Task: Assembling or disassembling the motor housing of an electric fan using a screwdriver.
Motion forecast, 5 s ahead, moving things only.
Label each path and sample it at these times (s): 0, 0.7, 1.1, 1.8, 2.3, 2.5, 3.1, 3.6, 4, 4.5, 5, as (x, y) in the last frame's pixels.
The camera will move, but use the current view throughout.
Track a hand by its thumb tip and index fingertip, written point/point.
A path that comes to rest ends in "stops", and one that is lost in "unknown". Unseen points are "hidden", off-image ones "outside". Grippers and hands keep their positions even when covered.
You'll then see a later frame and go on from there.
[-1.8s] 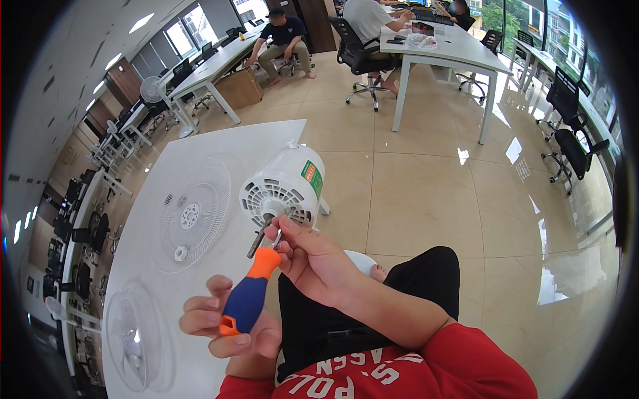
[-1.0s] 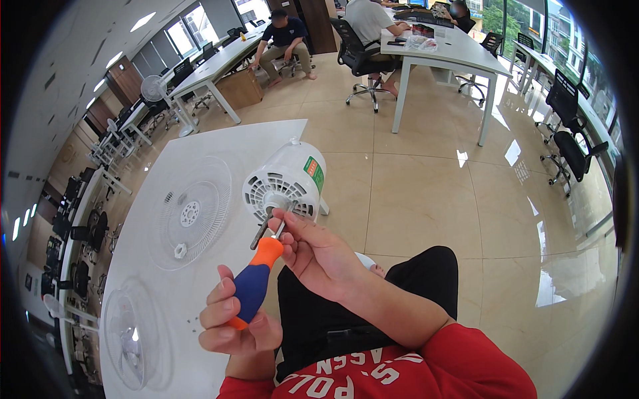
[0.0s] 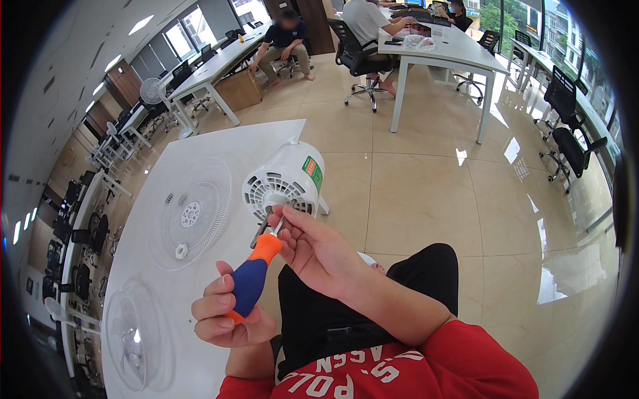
orange and blue screwdriver: (254, 273) (291, 260) (275, 333) (228, 311) (226, 312) (226, 310) (229, 316) (230, 320) (228, 321) (220, 311) (206, 300)
small metal screw: (190, 321) (190, 321) (190, 321) (196, 318) (200, 316) (200, 314) (199, 320) (200, 321) (199, 318) (182, 299) (174, 282)
left hand: (256, 315)/(230, 314) (280, 332)/(307, 331) (294, 393)/(314, 385) (199, 323)/(191, 315) (199, 320)/(195, 317) (199, 319)/(196, 317) (197, 321)/(194, 320) (197, 321)/(195, 320) (196, 317)/(197, 316) (181, 302)/(161, 288) (299, 233)/(245, 171)
right hand: (293, 205)/(279, 211) (303, 211)/(288, 216) (256, 296)/(246, 311) (225, 316)/(221, 312) (218, 316)/(219, 313) (224, 315)/(220, 313) (228, 319)/(221, 318) (230, 323)/(220, 319) (232, 325)/(221, 319) (215, 313)/(207, 305) (198, 301)/(196, 294)

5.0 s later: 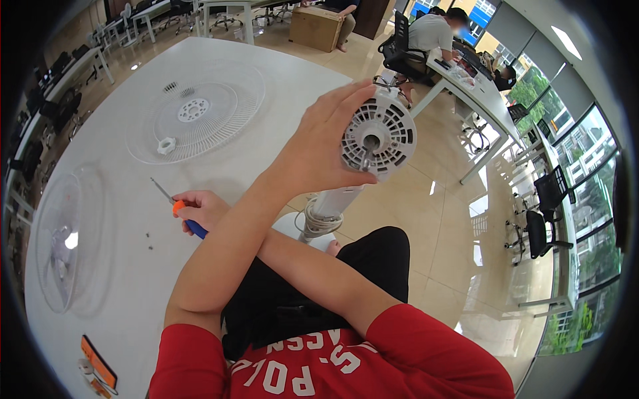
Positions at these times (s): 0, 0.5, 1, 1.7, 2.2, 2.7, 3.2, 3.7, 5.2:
orange and blue screwdriver: (185, 214) (184, 217) (180, 210) (179, 211) (179, 211) (179, 211) (181, 209) (224, 232) (263, 187)
small metal screw: (152, 180) (152, 181) (152, 180) (152, 179) (152, 179) (152, 179) (153, 178) hidden (345, 135)
left hand: (367, 175)/(369, 86) (371, 174)/(367, 89) (343, 167)/(381, 85) (342, 164)/(384, 91) (345, 165)/(382, 91) (348, 167)/(383, 91) (344, 166)/(382, 89) (253, 170)/(238, 108) (248, 219)/(234, 195)
right hand: (178, 213)/(172, 204) (177, 217)/(171, 208) (182, 218)/(173, 204) (181, 216)/(171, 206) (180, 215)/(171, 204) (181, 215)/(171, 203) (183, 207)/(174, 208) (207, 205)/(203, 188) (327, 151)/(308, 145)

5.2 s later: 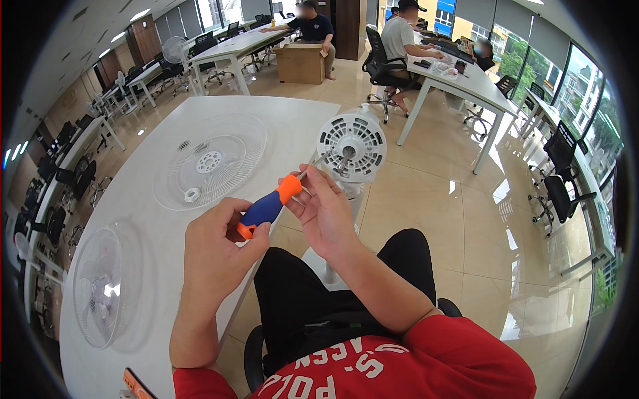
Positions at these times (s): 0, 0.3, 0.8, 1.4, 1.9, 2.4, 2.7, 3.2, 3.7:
orange and blue screwdriver: (272, 204) (276, 199) (287, 192) (285, 191) (280, 189) (272, 181) (276, 181) (277, 182) (281, 185)
left hand: (263, 227)/(250, 212) (270, 222)/(254, 206) (284, 215)/(269, 193) (277, 223)/(288, 193) (282, 204)/(272, 186) (266, 187)/(249, 158) (267, 191)/(251, 164) (275, 197)/(275, 170) (280, 205)/(265, 175)
right hand: (315, 169)/(301, 168) (319, 165)/(305, 164) (326, 161)/(310, 160) (321, 157)/(310, 158) (320, 157)/(307, 152) (327, 159)/(307, 147) (329, 162)/(310, 143) (328, 163)/(311, 144) (326, 156)/(309, 154)

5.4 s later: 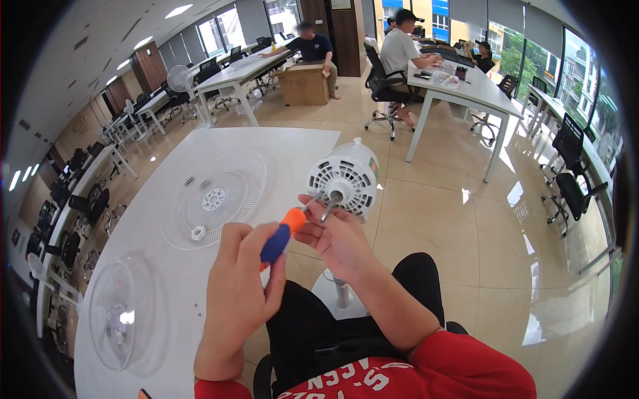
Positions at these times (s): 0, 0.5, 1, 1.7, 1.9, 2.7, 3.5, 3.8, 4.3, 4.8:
orange and blue screwdriver: (281, 235) (280, 238) (284, 242) (285, 244) (275, 240) (280, 239) (276, 236) (283, 227) (287, 235) (247, 309)
left hand: (281, 253)/(267, 220) (284, 261)/(262, 229) (296, 267)/(270, 236) (291, 262)/(283, 238) (282, 260)/(258, 230) (284, 262)/(270, 232) (280, 252)/(265, 231) (282, 256)/(275, 241) (275, 274)/(272, 259) (187, 308)/(182, 306)
right hand: (318, 204)/(303, 201) (314, 203)/(303, 196) (315, 201)/(304, 191) (309, 204)/(293, 208) (310, 203)/(291, 206) (314, 197)/(291, 198) (310, 197)/(287, 191) (314, 195)/(291, 187) (310, 208)/(289, 200) (220, 303)/(222, 304)

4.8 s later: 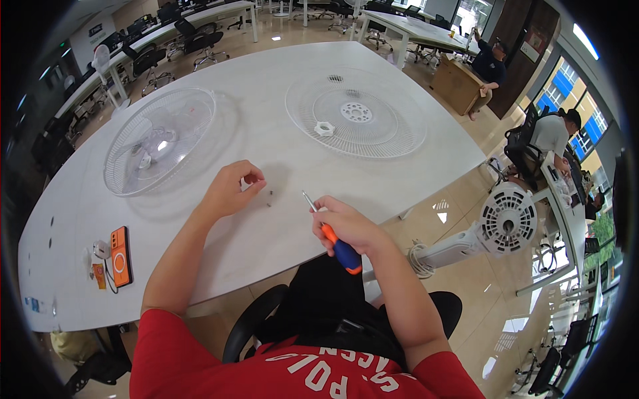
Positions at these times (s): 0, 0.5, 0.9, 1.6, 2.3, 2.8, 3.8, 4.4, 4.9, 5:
orange and blue screwdriver: (334, 240) (327, 232) (324, 233) (324, 234) (328, 234) (326, 250) (427, 258) (463, 218) (481, 216) (482, 216)
small metal screw: (271, 193) (277, 196) (282, 198) (282, 198) (284, 198) (281, 208) (490, 209) (517, 211) stops
left hand: (266, 190)/(262, 183) (273, 193)/(275, 190) (278, 199)/(279, 194) (277, 199)/(279, 195) (275, 200)/(279, 197) (278, 206)/(279, 202) (412, 280)/(408, 256) (432, 239)/(441, 201) (469, 237)/(485, 203) (471, 237)/(487, 203)
right hand: (314, 214)/(310, 215) (304, 211)/(303, 212) (299, 214)/(299, 216) (298, 215)/(299, 217) (302, 215)/(298, 215) (303, 226)/(299, 227) (464, 236)/(457, 226) (500, 216)/(495, 198) (504, 217)/(500, 191) (505, 217)/(500, 190)

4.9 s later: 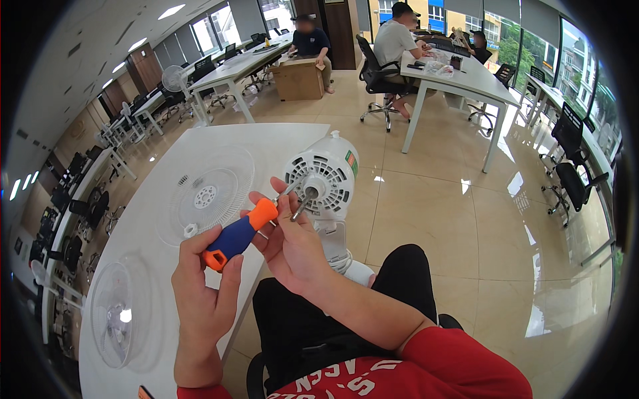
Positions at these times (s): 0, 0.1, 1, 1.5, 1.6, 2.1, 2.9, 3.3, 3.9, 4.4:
orange and blue screwdriver: (245, 229) (248, 227) (256, 218) (267, 217) (268, 219) (265, 212) (254, 220) (253, 213) (260, 217) (256, 223)
left hand: (235, 258)/(216, 230) (238, 256)/(219, 228) (245, 251)/(235, 220) (278, 251)/(269, 228) (273, 247)/(260, 220) (269, 236)/(248, 200) (265, 232)/(221, 212) (265, 229)/(226, 204) (257, 245)/(252, 215) (258, 241)/(223, 218)
right hand: (287, 197)/(273, 180) (289, 195)/(274, 178) (287, 205)/(272, 186) (308, 177)/(282, 189) (304, 179)/(284, 189) (302, 181)/(284, 178) (299, 183)/(283, 179) (296, 184)/(280, 180) (300, 180)/(286, 185) (302, 181)/(289, 178)

